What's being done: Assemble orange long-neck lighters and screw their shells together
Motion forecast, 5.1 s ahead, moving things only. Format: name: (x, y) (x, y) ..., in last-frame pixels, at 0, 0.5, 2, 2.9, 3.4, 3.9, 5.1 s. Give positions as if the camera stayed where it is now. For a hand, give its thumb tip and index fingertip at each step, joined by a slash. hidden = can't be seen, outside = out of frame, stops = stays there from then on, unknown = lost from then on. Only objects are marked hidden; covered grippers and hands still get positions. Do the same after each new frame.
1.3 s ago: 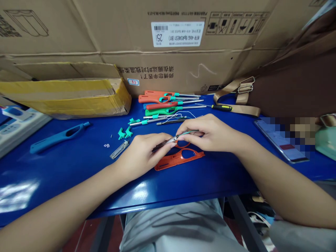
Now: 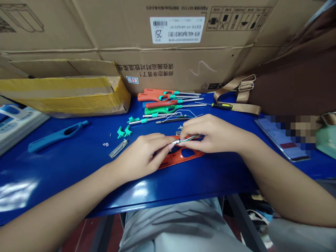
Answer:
metal lighter nozzle tube with wires: (182, 141) (178, 142) (173, 159) (183, 128) (192, 138) (189, 147) (190, 152)
orange lighter shell half: (178, 157) (178, 157) (178, 157) (178, 157) (175, 154) (170, 154) (170, 154)
left hand: (173, 147)/(181, 145) (174, 149)/(178, 144) (176, 136)/(167, 135) (171, 141)/(170, 139) (166, 163)/(165, 154) (161, 161)/(159, 149) (165, 158)/(165, 152)
right hand: (182, 145)/(183, 146) (184, 144)/(184, 146) (171, 152)/(179, 144) (185, 131)/(189, 136) (195, 141)/(206, 144) (197, 147)/(204, 150) (198, 151)/(201, 154)

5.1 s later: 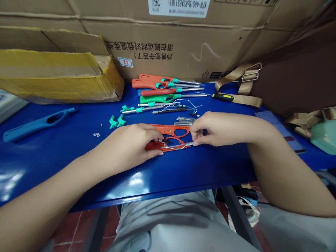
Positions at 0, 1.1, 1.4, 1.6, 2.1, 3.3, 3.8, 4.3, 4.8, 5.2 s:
metal lighter nozzle tube with wires: (187, 144) (182, 146) (181, 146) (181, 147) (180, 147) (174, 147) (177, 147) (178, 147) (174, 149) (170, 147)
left hand: (161, 150)/(161, 144) (159, 150)/(162, 144) (159, 151)/(162, 143) (159, 152)/(161, 143) (161, 151)/(162, 144) (166, 140)/(169, 141) (163, 141)/(166, 141) (162, 139)/(166, 140) (163, 144)/(166, 144) (164, 145)/(168, 145)
right hand: (197, 143)/(199, 146) (184, 149)/(195, 143) (185, 148)/(191, 144) (189, 147)/(185, 146) (190, 146)/(186, 149) (186, 147)/(184, 152) (190, 143)/(187, 147) (189, 148)/(186, 154) (180, 147)/(187, 151) (179, 146)/(180, 148)

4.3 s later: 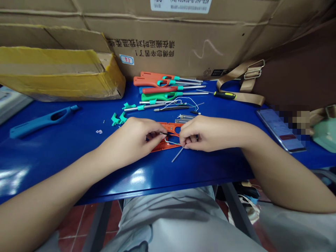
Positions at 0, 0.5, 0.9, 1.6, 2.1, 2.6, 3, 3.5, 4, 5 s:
metal lighter nozzle tube with wires: (180, 144) (175, 146) (172, 144) (177, 142) (176, 142) (178, 142) (177, 139) (177, 139) (175, 141) (174, 138)
left hand: (164, 136)/(167, 137) (165, 140)/(168, 141) (165, 142)/(169, 142) (168, 138)/(172, 137) (171, 137)/(174, 136) (170, 135)/(172, 134) (166, 136)/(169, 139) (164, 137)/(168, 137) (164, 136)/(169, 137) (163, 137)/(167, 141)
right hand: (190, 145)/(187, 151) (181, 144)/(188, 148) (180, 143)/(182, 145) (187, 139)/(186, 143) (187, 141)/(182, 146) (184, 145)/(186, 147) (187, 140)/(187, 146) (189, 137)/(187, 142) (184, 142)/(185, 147) (177, 135)/(175, 137)

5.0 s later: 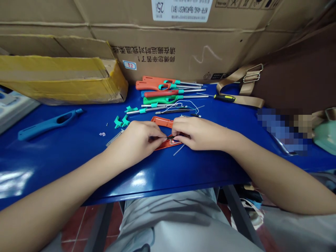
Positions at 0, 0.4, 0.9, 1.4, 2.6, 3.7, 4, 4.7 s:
teal plastic trigger: (125, 121) (125, 121) (125, 121) (125, 121) (156, 136) (171, 131) (174, 126) (172, 129)
left hand: (164, 139)/(169, 143) (163, 140)/(170, 142) (162, 143)/(163, 144) (167, 144)/(163, 146) (159, 129)/(160, 128) (172, 136)/(171, 135) (173, 138)/(173, 124) (167, 134)/(169, 124)
right hand: (178, 137)/(176, 139) (176, 137)/(176, 140) (178, 137)/(178, 140) (177, 137)/(177, 140) (167, 140)/(168, 135) (170, 139)/(168, 132) (174, 135)/(170, 127) (176, 132)/(174, 131)

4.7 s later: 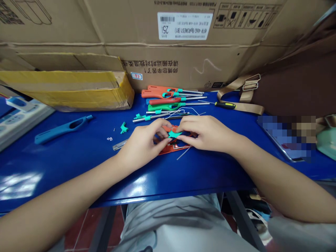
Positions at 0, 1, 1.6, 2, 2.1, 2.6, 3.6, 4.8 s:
teal plastic trigger: (175, 134) (180, 143) (178, 143) (176, 142) stops
left hand: (170, 139)/(172, 130) (168, 146)/(172, 145) stops
right hand: (179, 137)/(177, 136) (188, 144)/(189, 149) (186, 145)/(188, 150) (184, 143)/(185, 150) (184, 143)/(185, 150) (182, 144)/(186, 150) (184, 144)/(186, 149) (186, 142)/(188, 146)

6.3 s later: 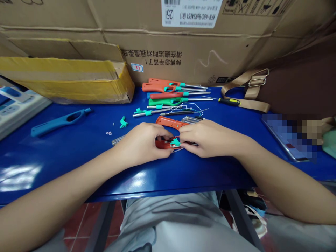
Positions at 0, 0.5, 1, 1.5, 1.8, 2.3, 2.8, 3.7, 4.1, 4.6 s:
left hand: (171, 149)/(174, 142) (175, 151)/(178, 143) (175, 151)/(179, 143) (176, 150)/(180, 142) (177, 147)/(180, 146) (175, 145)/(177, 149) (172, 146)/(174, 148) stops
right hand: (184, 144)/(188, 149) (185, 144)/(187, 149) (185, 144)/(187, 146) (192, 144)/(190, 146) (193, 144)/(190, 147) (187, 148)/(188, 154) (190, 141)/(186, 141) (187, 141)/(183, 144) (185, 141)/(186, 147) (186, 142)/(187, 147)

